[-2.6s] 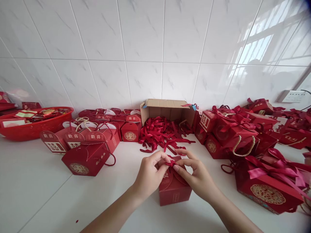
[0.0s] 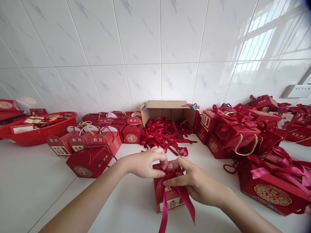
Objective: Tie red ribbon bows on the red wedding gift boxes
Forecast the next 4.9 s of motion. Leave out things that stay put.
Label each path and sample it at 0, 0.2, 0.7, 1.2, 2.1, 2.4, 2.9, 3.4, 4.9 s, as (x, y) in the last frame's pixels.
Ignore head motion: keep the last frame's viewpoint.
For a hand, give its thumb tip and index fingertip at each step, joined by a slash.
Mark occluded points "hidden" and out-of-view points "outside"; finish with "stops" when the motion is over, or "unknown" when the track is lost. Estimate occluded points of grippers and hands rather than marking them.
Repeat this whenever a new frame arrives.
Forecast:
left hand: (164, 176)/(164, 173) (169, 176)/(165, 178) (173, 170)/(164, 170) (175, 171)/(172, 173) (176, 172)/(172, 173) (177, 171)/(171, 174) (177, 175)/(168, 175) (171, 166)/(169, 171) (155, 146)/(163, 154)
right hand: (178, 182)/(162, 187) (180, 180)/(162, 186) (180, 181)/(164, 188) (181, 170)/(183, 170) (182, 159)/(185, 162) (179, 162)/(187, 172) (183, 159)/(194, 169) (187, 152)/(179, 155) (171, 177)/(172, 177)

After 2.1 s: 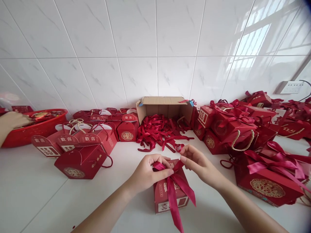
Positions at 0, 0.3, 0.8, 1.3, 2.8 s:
red satin ribbon bow: (172, 173) (172, 174) (171, 173) (167, 177) (165, 179)
left hand: (173, 171)/(169, 172) (174, 170)/(169, 172) (174, 174)/(165, 174) (168, 165)/(166, 170) (151, 145)/(160, 152)
right hand: (180, 157)/(183, 160) (177, 160)/(185, 170) (181, 157)/(192, 167) (185, 150)/(177, 153) (169, 176)/(170, 176)

